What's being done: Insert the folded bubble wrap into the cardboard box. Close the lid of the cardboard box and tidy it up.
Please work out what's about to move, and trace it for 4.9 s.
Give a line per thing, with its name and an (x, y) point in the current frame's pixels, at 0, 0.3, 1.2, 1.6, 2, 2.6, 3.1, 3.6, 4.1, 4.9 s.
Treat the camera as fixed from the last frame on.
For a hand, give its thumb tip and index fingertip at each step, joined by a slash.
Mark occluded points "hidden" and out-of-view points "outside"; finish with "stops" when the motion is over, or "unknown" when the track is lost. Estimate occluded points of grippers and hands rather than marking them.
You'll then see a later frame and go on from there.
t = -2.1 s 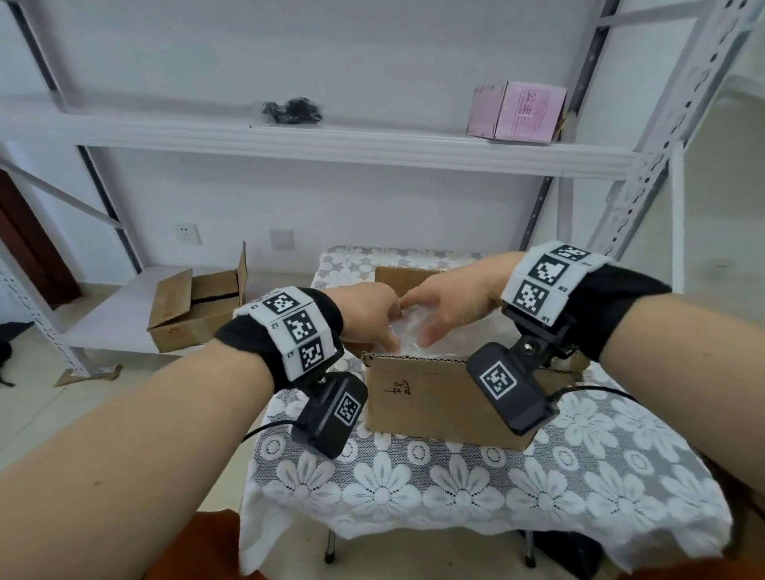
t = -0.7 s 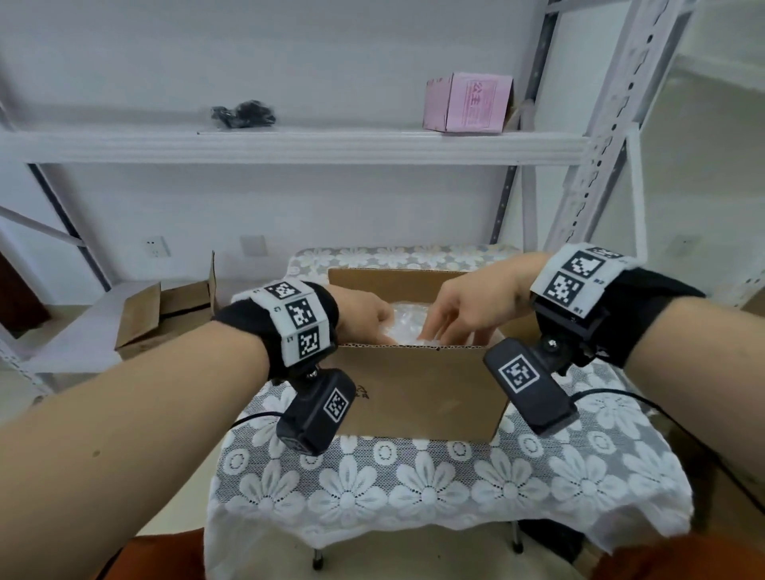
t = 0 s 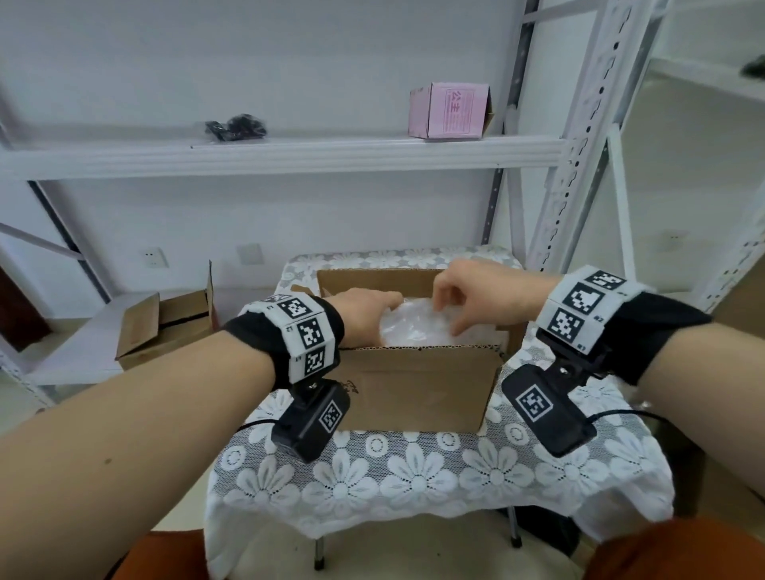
folded clear bubble wrap: (415, 325) (416, 322) (424, 325) (416, 324) (422, 323) (413, 327) (405, 323) (398, 324) (400, 322) (439, 324)
left hand: (383, 341)/(397, 311) (381, 327)/(403, 310) (414, 340)/(406, 336) (404, 347)/(419, 316) (426, 340)/(427, 292) (411, 327)/(402, 316) (389, 339)/(383, 323) (397, 321)/(381, 306) (351, 335)/(369, 336) (407, 331)/(420, 337)
right hand: (446, 334)/(435, 318) (466, 328)/(458, 343) (443, 343)/(448, 357) (450, 346)/(443, 336) (454, 338)/(451, 346) (442, 335)/(441, 335) (443, 337)/(438, 333) unknown

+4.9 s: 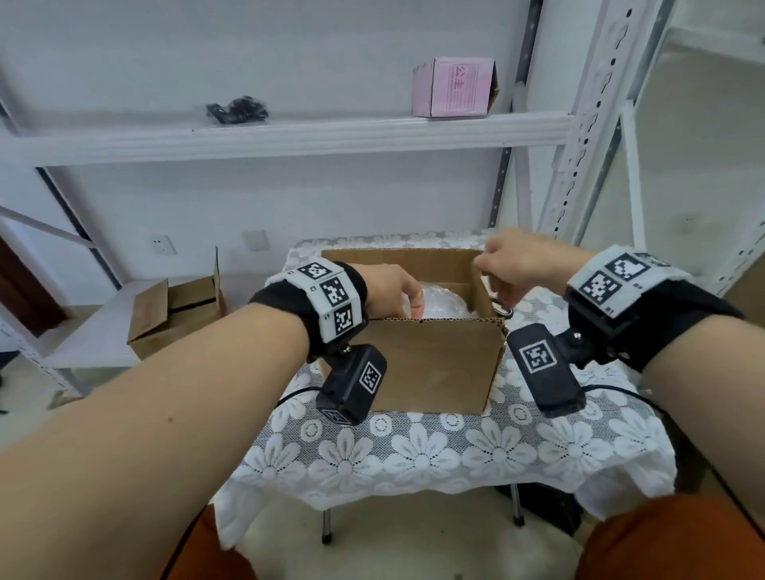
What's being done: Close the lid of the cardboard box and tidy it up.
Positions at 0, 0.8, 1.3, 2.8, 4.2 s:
folded clear bubble wrap: (440, 304) (401, 301) (356, 306) (376, 298) (399, 296)
brown cardboard box: (418, 338) (406, 341) (396, 341) (394, 338) (404, 339)
left hand: (408, 311)/(420, 317) (394, 318)/(395, 301) (326, 306)/(308, 283) (371, 311)/(367, 304) (386, 317)/(395, 231)
right hand: (482, 265)/(490, 283) (388, 315)/(391, 294) (401, 315)/(360, 288) (387, 305)/(392, 270) (409, 322)/(427, 306)

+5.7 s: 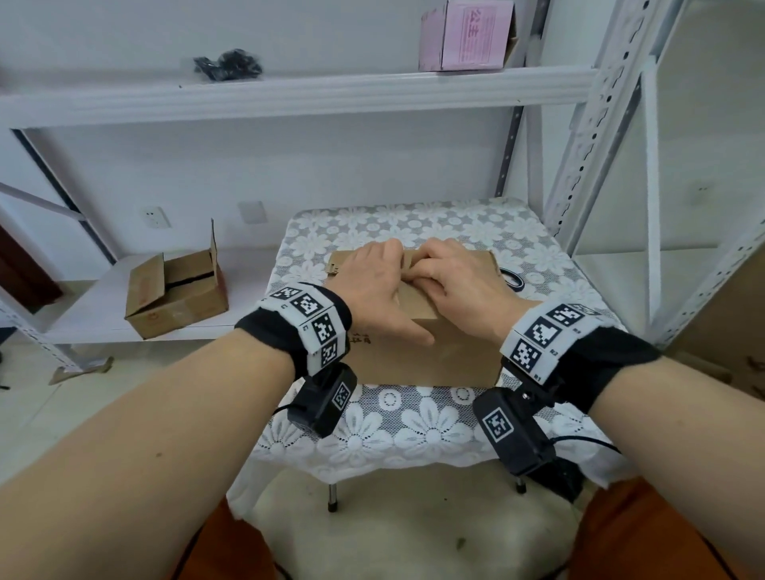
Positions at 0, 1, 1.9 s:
brown cardboard box: (415, 325) (425, 324) (408, 236)
left hand: (434, 339)/(400, 275) (444, 331)/(436, 251) (422, 255)/(432, 178)
right hand: (412, 274)/(399, 278) (431, 314)/(444, 244) (424, 260)/(416, 177)

